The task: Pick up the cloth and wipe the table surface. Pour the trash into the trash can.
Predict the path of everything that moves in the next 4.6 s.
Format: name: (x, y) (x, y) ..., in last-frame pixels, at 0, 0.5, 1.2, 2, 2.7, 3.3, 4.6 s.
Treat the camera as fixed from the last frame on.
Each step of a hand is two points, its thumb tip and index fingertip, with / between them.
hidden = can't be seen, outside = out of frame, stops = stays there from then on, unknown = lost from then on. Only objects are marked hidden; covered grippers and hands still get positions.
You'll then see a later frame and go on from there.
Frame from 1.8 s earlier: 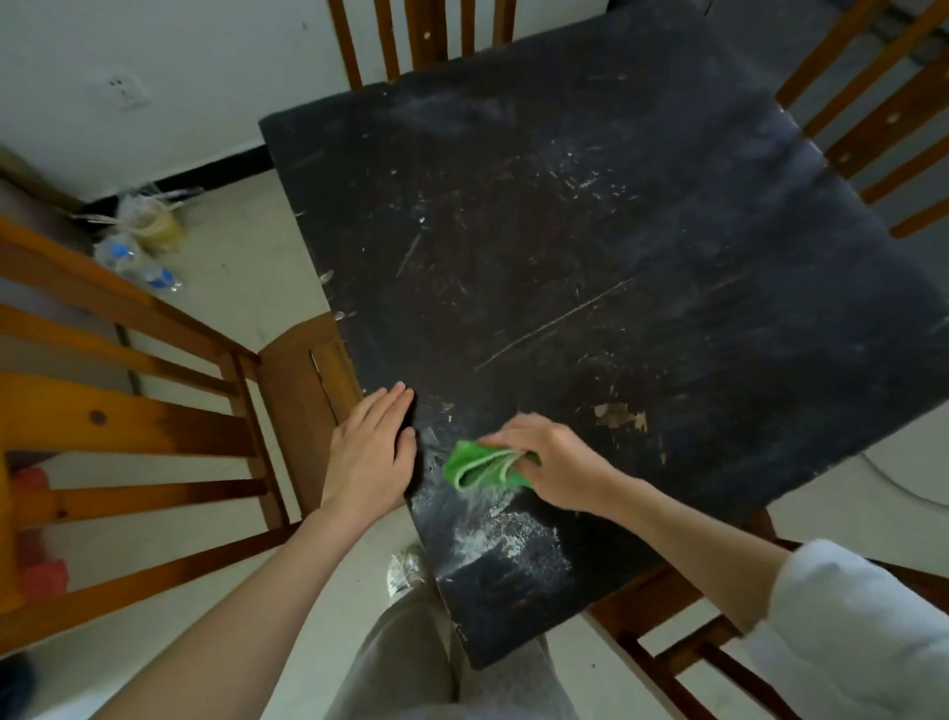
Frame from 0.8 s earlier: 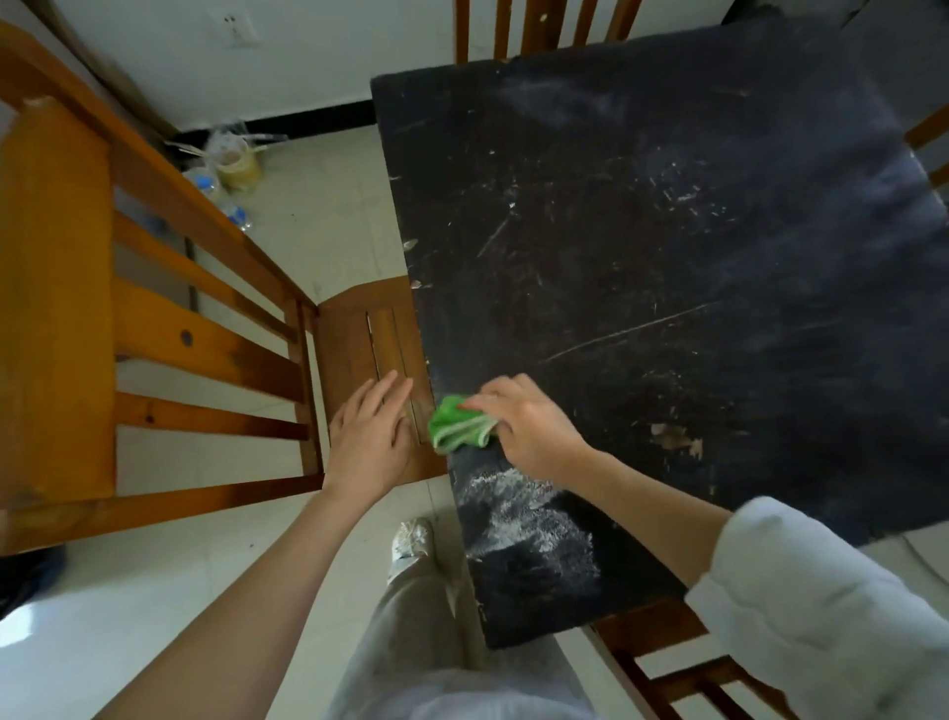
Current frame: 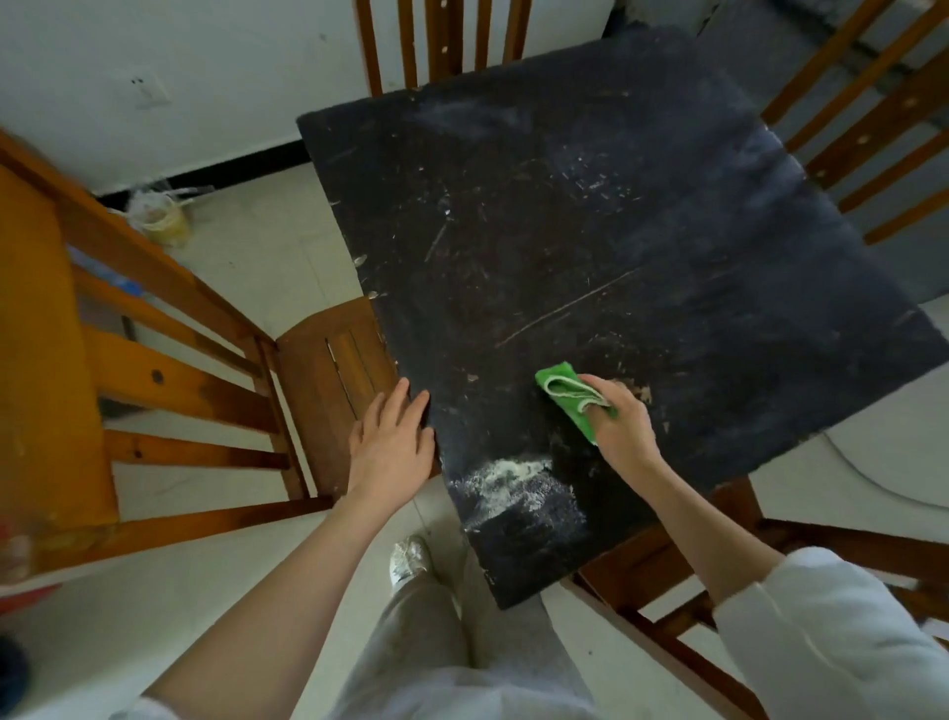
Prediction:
green cloth: (572, 398) (406, 531) outside outside outside outside (460, 556)
blue trash can with black liner: (12, 672) (12, 672) (12, 672) (12, 672) outside outside (363, 582)
left hand: (430, 420)/(423, 385) (294, 589)/(285, 545) outside outside outside outside (321, 623)/(273, 590)
right hand: (588, 401)/(577, 375) (410, 539)/(394, 513) outside outside outside outside (481, 566)/(465, 515)

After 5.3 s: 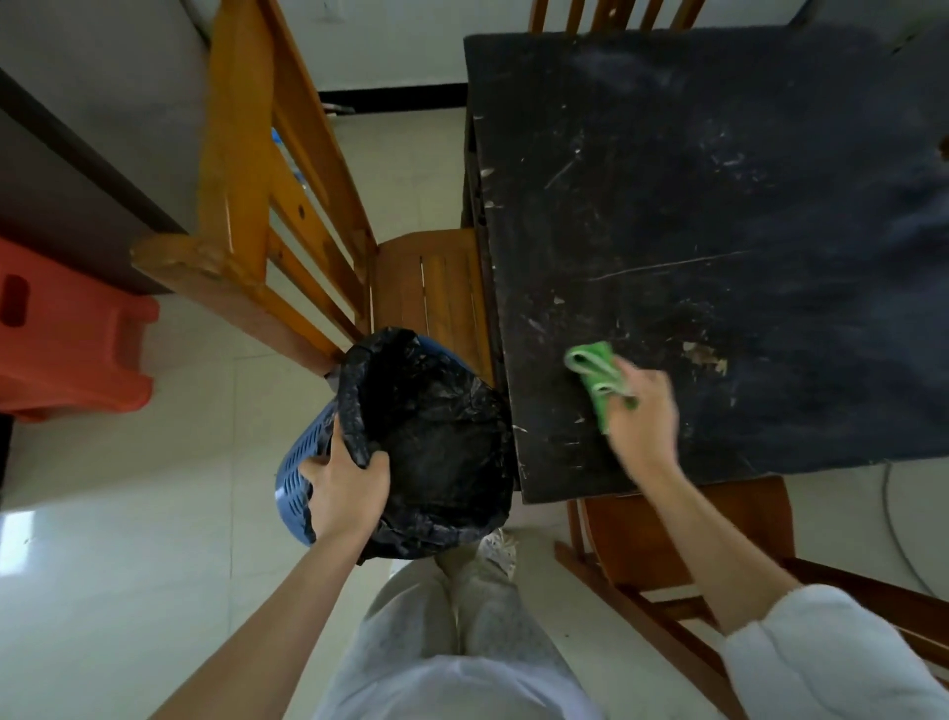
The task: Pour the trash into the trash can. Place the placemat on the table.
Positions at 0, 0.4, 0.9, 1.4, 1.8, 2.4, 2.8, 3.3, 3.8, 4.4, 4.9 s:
green cloth: (599, 377) (503, 441) (503, 381) (587, 407) (329, 465) outside outside outside outside outside outside
blue trash can with black liner: (408, 445) (408, 445) (406, 448) (409, 461) (361, 505) outside outside outside outside outside outside
left hand: (376, 448)/(338, 407) (379, 445)/(341, 407) (370, 446)/(339, 400) (361, 469)/(328, 433) (270, 501)/(271, 474) outside outside outside outside outside outside
right hand: (614, 391)/(617, 355) (525, 452)/(512, 417) (532, 400)/(529, 362) (592, 434)/(604, 399) (338, 462)/(317, 461) outside outside outside outside outside outside

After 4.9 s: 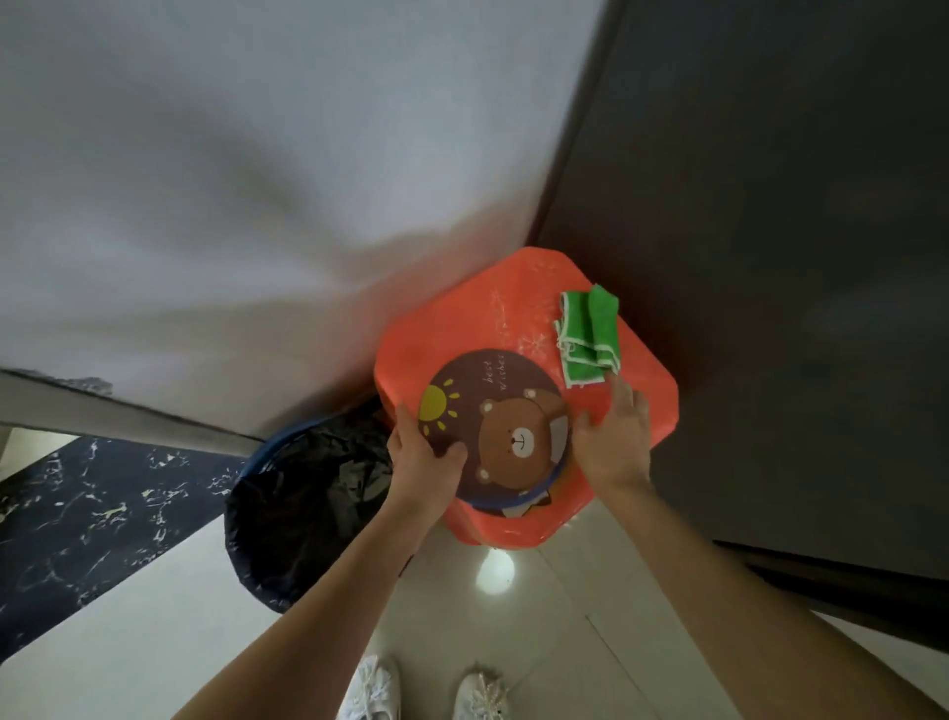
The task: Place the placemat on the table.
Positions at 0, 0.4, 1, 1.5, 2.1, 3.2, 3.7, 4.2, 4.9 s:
brown bear placemat: (494, 425) (455, 468) outside hidden hidden hidden hidden hidden hidden
left hand: (466, 440)/(414, 394) (416, 483)/(388, 440) outside unknown
right hand: (581, 409)/(609, 370) (516, 503)/(516, 501) outside unknown

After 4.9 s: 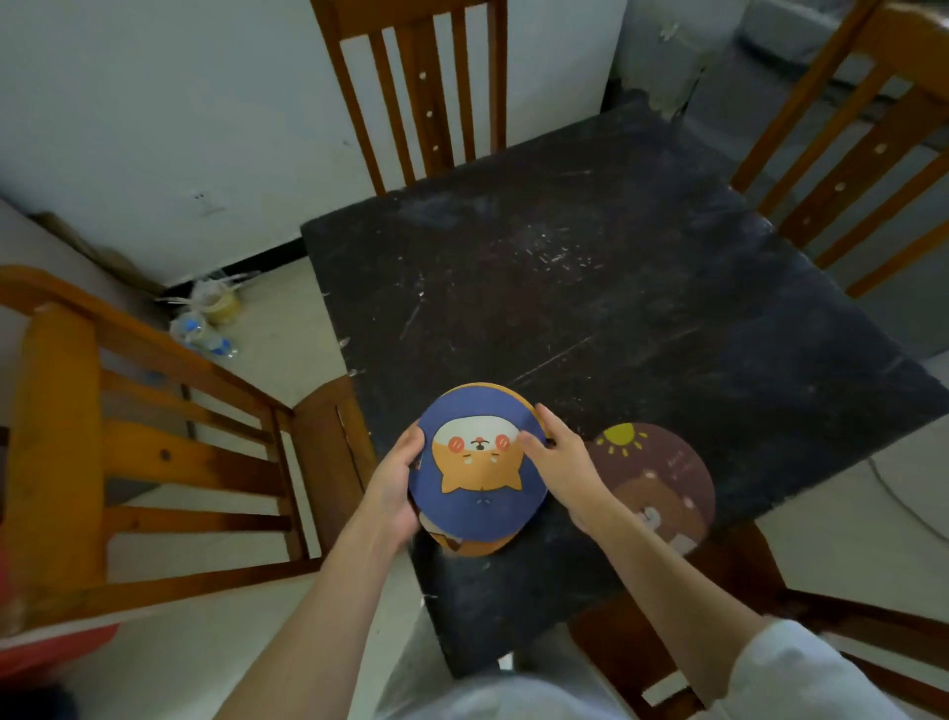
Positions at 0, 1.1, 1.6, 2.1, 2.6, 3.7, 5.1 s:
blue dog placemat: (479, 463) (392, 397) (431, 382) (432, 398) (413, 391) stops
yellow rabbit placemat: hidden hidden (336, 360) (329, 373) (349, 360) (230, 681) (207, 320)
left hand: (425, 425)/(446, 418) (323, 368)/(359, 366) (242, 347)/(272, 334) (233, 354)/(259, 343) (242, 344)/(270, 335) outside (50, 201)/(65, 217)
right hand: (520, 424)/(537, 398) (403, 369)/(421, 338) (461, 359)/(451, 348) (457, 374)/(466, 367) (419, 359)/(430, 342) outside/(128, 687) (96, 201)/(110, 192)

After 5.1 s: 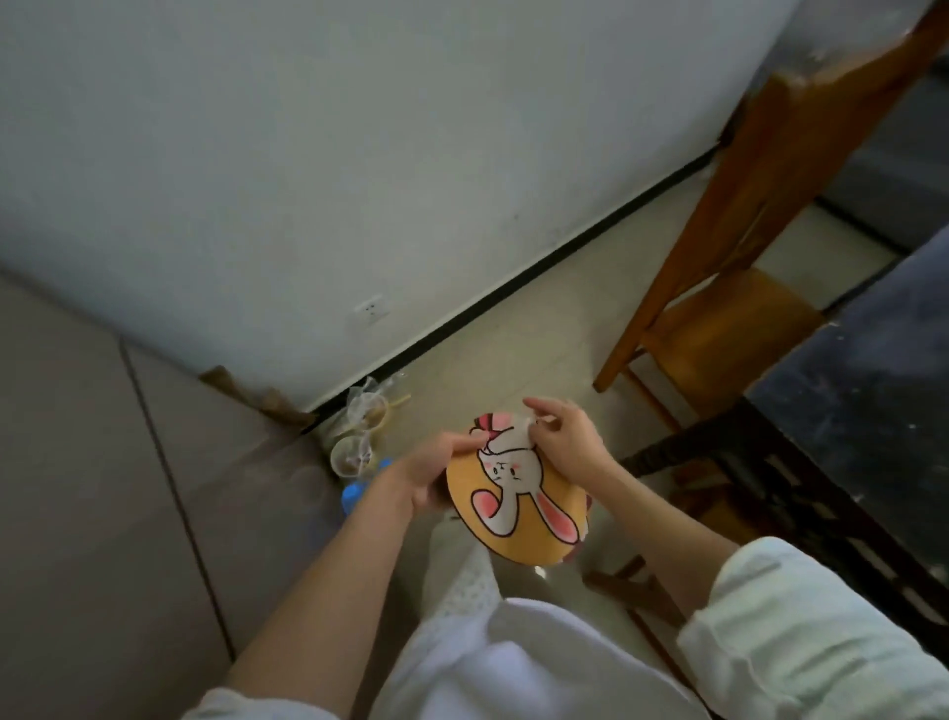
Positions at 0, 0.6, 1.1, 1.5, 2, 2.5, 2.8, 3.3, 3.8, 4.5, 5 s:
yellow rabbit placemat: (516, 490) (631, 397) (742, 398) (817, 416) (805, 434) (824, 416) (789, 419) stops
orange cat placemat: hidden hidden hidden (868, 233) (876, 212) (919, 208) outside outside outside outside outside
left hand: (491, 438)/(511, 456) (644, 292)/(665, 314) (810, 270)/(828, 298) (873, 184)/(854, 199) (885, 176)/(874, 199) (928, 166)/(928, 187) outside outside outside outside outside
right hand: (534, 421)/(523, 395) (689, 364)/(689, 360) (871, 349)/(861, 350) outside outside outside outside outside outside outside outside

